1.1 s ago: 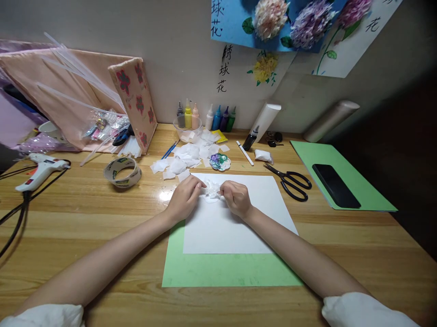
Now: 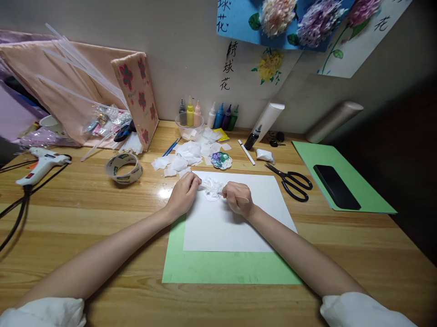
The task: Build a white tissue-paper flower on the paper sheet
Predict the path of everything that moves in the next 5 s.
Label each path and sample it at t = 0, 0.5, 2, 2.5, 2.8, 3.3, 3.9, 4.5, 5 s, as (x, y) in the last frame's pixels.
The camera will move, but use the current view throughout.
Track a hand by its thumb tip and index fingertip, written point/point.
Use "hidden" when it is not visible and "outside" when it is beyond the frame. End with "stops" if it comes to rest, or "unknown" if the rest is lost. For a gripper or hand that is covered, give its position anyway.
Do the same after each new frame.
wooden sculpting stick: (236, 197) (233, 189) (245, 176) (242, 174) (242, 172) (241, 173) (236, 177) (260, 210) (242, 203)
white tissue piece: hidden hidden (178, 167) (175, 165) (176, 164) (176, 165) (215, 191) (224, 195) (221, 193)
left hand: (198, 178)/(200, 186) (198, 178)/(200, 186) (171, 159)/(174, 161) (170, 159)/(174, 162) (171, 158)/(175, 161) (172, 159)/(176, 161) (207, 194)/(212, 193) (224, 192)/(226, 193) (223, 189)/(225, 188)
right hand: (228, 191)/(225, 201) (226, 182)/(225, 194) (247, 165)/(238, 181) (244, 162)/(237, 177) (244, 161)/(236, 176) (243, 161)/(235, 176) (236, 171)/(231, 179) (254, 202)/(246, 209) (237, 199)/(232, 206)

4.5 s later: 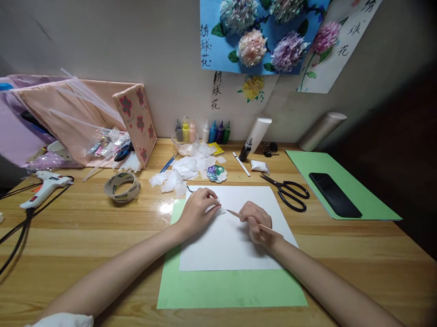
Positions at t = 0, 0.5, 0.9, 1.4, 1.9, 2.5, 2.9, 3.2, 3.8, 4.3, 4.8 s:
wooden sculpting stick: (255, 224) (238, 217) (236, 215) (233, 209) (236, 211) (234, 209) (243, 211) (240, 209) (240, 210) (241, 210) (238, 219)
white tissue piece: hidden hidden hidden hidden hidden hidden hidden hidden (176, 181) (177, 188) (212, 212)
left hand: (220, 206)/(222, 207) (219, 204)/(221, 203) (197, 187)/(203, 190) (196, 189)/(201, 191) (196, 189)/(200, 191) (196, 189)/(200, 191) (196, 189)/(200, 191) (196, 193)/(201, 192) (182, 180)/(176, 178) (175, 177)/(175, 179) (207, 213)/(208, 213)
right hand: (248, 216)/(241, 223) (232, 214)/(228, 220) (229, 212)/(226, 218) (229, 204)/(226, 214) (231, 205)/(227, 216) (229, 204)/(226, 213) (238, 205)/(231, 214) (235, 205)/(229, 204) (235, 207)/(230, 206) (235, 207)/(230, 205) (234, 217)/(228, 216)

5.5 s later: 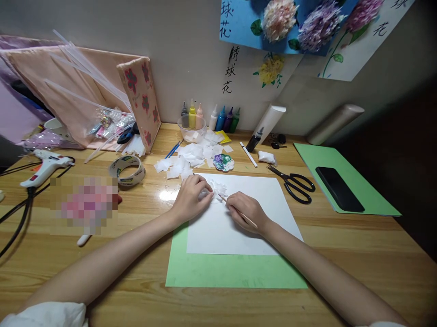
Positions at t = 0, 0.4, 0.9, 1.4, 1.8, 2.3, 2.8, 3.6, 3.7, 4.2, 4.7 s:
wooden sculpting stick: (238, 211) (235, 199) (241, 188) (234, 191) (232, 188) (248, 191) (246, 194) (238, 197) (237, 196) (227, 205) (228, 199)
white tissue piece: hidden hidden hidden hidden hidden hidden (183, 167) (185, 166) (183, 166) (198, 182) (211, 200)
left hand: (212, 193)/(212, 192) (199, 183)/(202, 182) (197, 182)/(198, 181) (198, 183)/(199, 182) (198, 184)/(199, 182) (190, 175)/(190, 172) (189, 175)/(184, 174) (183, 166)/(186, 166) (182, 165)/(184, 166) (193, 178)/(194, 179) (210, 200)/(209, 203)
right hand: (232, 207)/(227, 210) (229, 192)/(228, 201) (235, 182)/(232, 193) (228, 187)/(228, 197) (225, 184)/(226, 192) (241, 183)/(236, 193) (239, 185)/(234, 196) (231, 191)/(226, 195) (230, 190)/(225, 195) (220, 202)/(217, 206) (219, 195)/(216, 199)

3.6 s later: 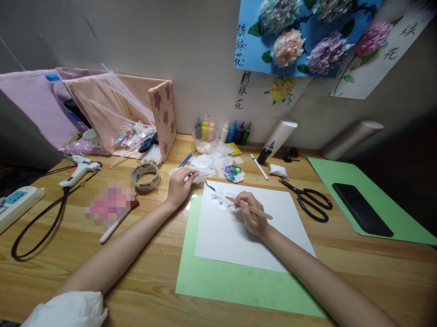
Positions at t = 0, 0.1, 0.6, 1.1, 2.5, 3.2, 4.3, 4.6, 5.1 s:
wooden sculpting stick: (249, 208) (248, 207) (238, 215) (239, 210) (236, 208) (238, 209) (235, 211) (234, 205) (247, 210)
white tissue piece: (198, 175) (197, 175) (210, 191) (223, 210) (220, 200) (221, 200) (219, 200) (220, 198) hidden
left hand: (197, 174)/(199, 175) (196, 174)/(197, 175) (206, 187)/(207, 188) (221, 209)/(220, 212) (217, 196)/(217, 196) (215, 196)/(217, 196) (216, 193)/(216, 195) (215, 191)/(216, 195) (202, 183)/(196, 175)
right hand: (242, 202)/(237, 205) (241, 201)/(236, 205) (231, 212)/(228, 215) (230, 205)/(227, 209) (227, 204)/(224, 208) (228, 205)/(225, 210) (227, 206)/(222, 207) (229, 198)/(227, 206) (239, 202)/(236, 210)

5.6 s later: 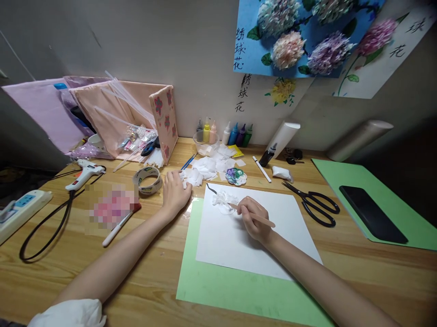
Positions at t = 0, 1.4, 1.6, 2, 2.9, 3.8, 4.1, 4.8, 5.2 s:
wooden sculpting stick: (251, 215) (236, 215) (238, 215) (238, 209) (238, 213) (239, 213) (236, 211) (243, 215) (247, 214)
white tissue piece: (188, 179) (216, 198) (222, 211) (224, 205) (221, 201) (221, 201) (221, 201) hidden hidden
left hand: (185, 182)/(181, 172) (211, 194)/(214, 193) (224, 209)/(226, 209) (221, 202)/(221, 203) (218, 198)/(218, 198) (217, 198)/(218, 197) (218, 199)/(217, 197) (208, 187)/(208, 188) (193, 178)/(192, 177)
right hand: (243, 208)/(240, 216) (230, 210)/(226, 216) (229, 210)/(224, 213) (232, 204)/(228, 207) (229, 207)/(226, 212) (231, 206)/(229, 213) (228, 206)/(227, 213) (236, 207)/(231, 213) (240, 206)/(234, 212)

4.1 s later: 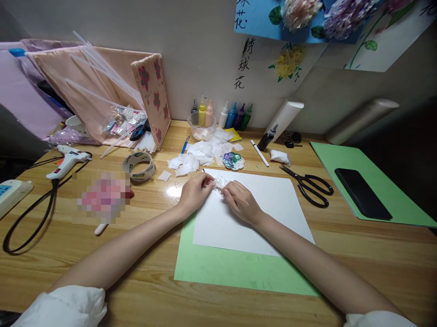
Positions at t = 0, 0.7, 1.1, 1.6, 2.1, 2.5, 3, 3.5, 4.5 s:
wooden sculpting stick: (233, 196) (240, 199) (244, 198) (244, 197) (256, 191) (250, 201) (241, 198) (239, 195) (238, 195)
white tissue piece: hidden hidden hidden (189, 162) (226, 193) (223, 192) (224, 190) stops
left hand: (214, 184)/(214, 182) (203, 173)/(204, 173) (187, 164)/(186, 162) (187, 155)/(187, 156) (224, 194)/(223, 196) (222, 187)/(222, 189) (221, 187)/(221, 188) (215, 178)/(215, 179) (212, 176)/(213, 177)
right hand: (225, 191)/(224, 198) (233, 192)/(228, 198) (238, 191)/(231, 197) (239, 190)/(232, 197) (252, 182)/(243, 189) (242, 193)/(237, 202) (234, 192)/(231, 198) (233, 187)/(231, 195) (233, 187)/(230, 195)

